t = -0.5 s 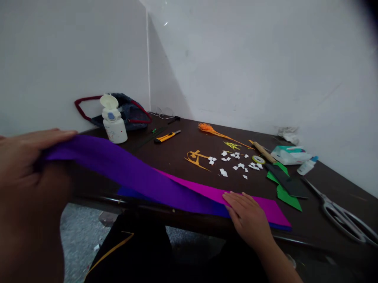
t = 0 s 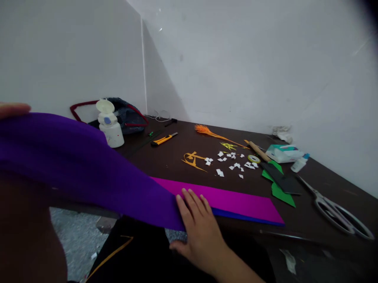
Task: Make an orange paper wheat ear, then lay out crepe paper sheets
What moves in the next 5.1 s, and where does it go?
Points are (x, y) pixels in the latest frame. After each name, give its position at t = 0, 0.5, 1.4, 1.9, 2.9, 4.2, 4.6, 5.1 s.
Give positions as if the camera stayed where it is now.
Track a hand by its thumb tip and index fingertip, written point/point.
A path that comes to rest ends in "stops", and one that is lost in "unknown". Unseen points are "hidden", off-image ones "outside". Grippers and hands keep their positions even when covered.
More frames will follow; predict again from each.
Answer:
purple crepe paper sheet: (100, 173) (179, 176) (195, 199) (203, 215) hidden hidden hidden (199, 195)
magenta crepe paper sheet: (213, 198) (213, 198) (222, 220) (203, 230) (206, 187) hidden hidden (199, 190)
blue crepe paper sheet: (223, 214) (223, 214) (193, 213) (202, 231) (203, 202) (200, 197) (195, 206) (199, 187)
right hand: (176, 244)/(179, 198) (259, 202)/(242, 187) (258, 239)/(253, 200) (290, 243)/(263, 219) (276, 198)/(276, 195) (229, 224)/(228, 190) (224, 229)/(221, 199) (254, 200)/(243, 200)

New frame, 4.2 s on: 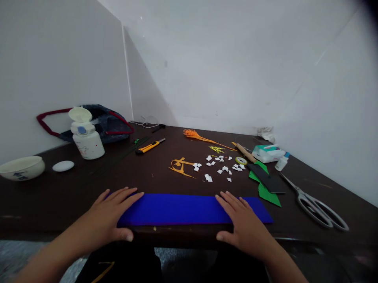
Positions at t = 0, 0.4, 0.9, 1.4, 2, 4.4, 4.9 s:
purple crepe paper sheet: hidden hidden (184, 207) (184, 197) hidden (181, 193) hidden
magenta crepe paper sheet: hidden hidden (184, 201) (184, 194) (179, 194) (180, 185) hidden
blue crepe paper sheet: (186, 209) (181, 219) (179, 203) (180, 193) (179, 177) (184, 181) (258, 166)
left hand: (131, 233)/(143, 193) (154, 243)/(168, 207) (125, 204)/(133, 207) (128, 191)/(130, 198) (125, 159)/(143, 153) (177, 154)/(174, 148) (183, 153)/(182, 149)
right hand: (219, 234)/(217, 197) (214, 240)/(210, 208) (241, 207)/(231, 207) (237, 201)/(233, 204) (233, 231)/(217, 193) unknown

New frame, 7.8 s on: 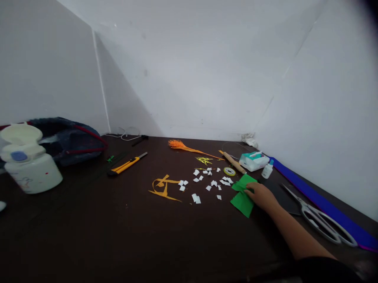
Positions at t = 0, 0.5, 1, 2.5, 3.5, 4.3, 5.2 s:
green crepe paper strip: (243, 193) (216, 173) (185, 161) (178, 175) (184, 175) (183, 169) (179, 165)
right hand: (245, 191)/(246, 191) (228, 159)/(225, 162) (201, 157)/(200, 161) (227, 162)/(229, 159) (236, 160)/(234, 159) stops

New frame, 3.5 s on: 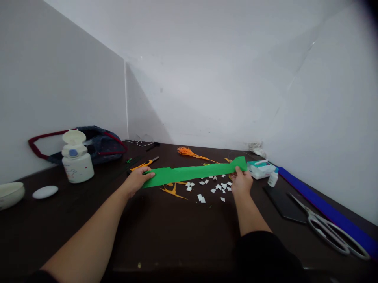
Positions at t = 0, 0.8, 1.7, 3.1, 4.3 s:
green crepe paper strip: (192, 173) (191, 167) (187, 164) (180, 171) (272, 201)
left hand: (156, 173)/(152, 177) (150, 168)/(146, 168) (140, 163)/(135, 159) (178, 175)/(176, 180) (189, 199)/(188, 201)
right hand: (239, 165)/(237, 164) (238, 165)/(236, 165) (236, 166)/(235, 165) (204, 164)/(202, 165) (290, 187)/(291, 189)

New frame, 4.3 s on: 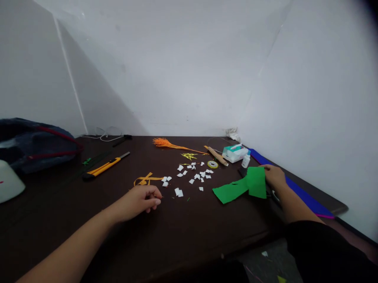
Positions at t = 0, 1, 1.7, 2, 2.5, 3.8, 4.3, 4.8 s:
purple crepe paper sheet: hidden hidden hidden (252, 138) (108, 249) hidden hidden hidden
magenta crepe paper sheet: (325, 216) hidden hidden (265, 132) (114, 238) (143, 246) (155, 244) (151, 240)
blue crepe paper sheet: (292, 186) hidden hidden hidden (89, 246) (129, 244) (128, 254) (137, 236)
left hand: (159, 201)/(159, 202) (160, 198)/(161, 200) (160, 201)/(161, 202) (173, 206)/(176, 187) (59, 218)/(57, 213) (107, 258)/(115, 241) (137, 254)/(140, 236) (139, 230)/(143, 227)

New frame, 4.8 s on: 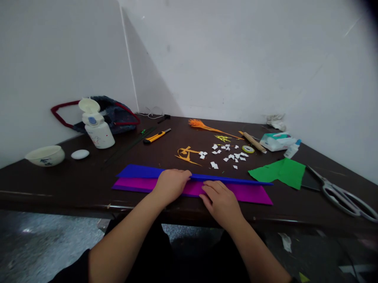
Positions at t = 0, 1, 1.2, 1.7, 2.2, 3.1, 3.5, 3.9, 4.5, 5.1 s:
purple crepe paper sheet: hidden (192, 193) (192, 193) (192, 193) (190, 192) (190, 195) (191, 198) (191, 199) (204, 199) (189, 206)
magenta crepe paper sheet: (195, 189) (194, 187) (194, 186) (194, 184) (193, 182) (194, 181) (192, 182) (192, 183) (192, 186) (168, 186)
blue crepe paper sheet: (195, 177) (192, 178) (192, 178) (193, 177) (192, 175) (192, 174) (192, 176) (192, 176) (192, 176) (185, 179)
left hand: (188, 179)/(189, 179) (186, 190)/(186, 189) (185, 185)/(184, 188) (185, 183)/(183, 186) (184, 182)/(184, 185) (186, 182)/(185, 184) (185, 183)/(184, 184) (185, 183)/(185, 184) (184, 192)/(187, 186) (150, 207)/(166, 204)
right hand: (204, 194)/(199, 190) (204, 191)/(200, 188) (207, 189)/(202, 187) (209, 191)/(203, 189) (200, 196)/(196, 196) (196, 210)/(195, 198) (196, 219)/(194, 207) (199, 218)/(194, 205) (231, 208)/(219, 204) (260, 214)/(250, 202)

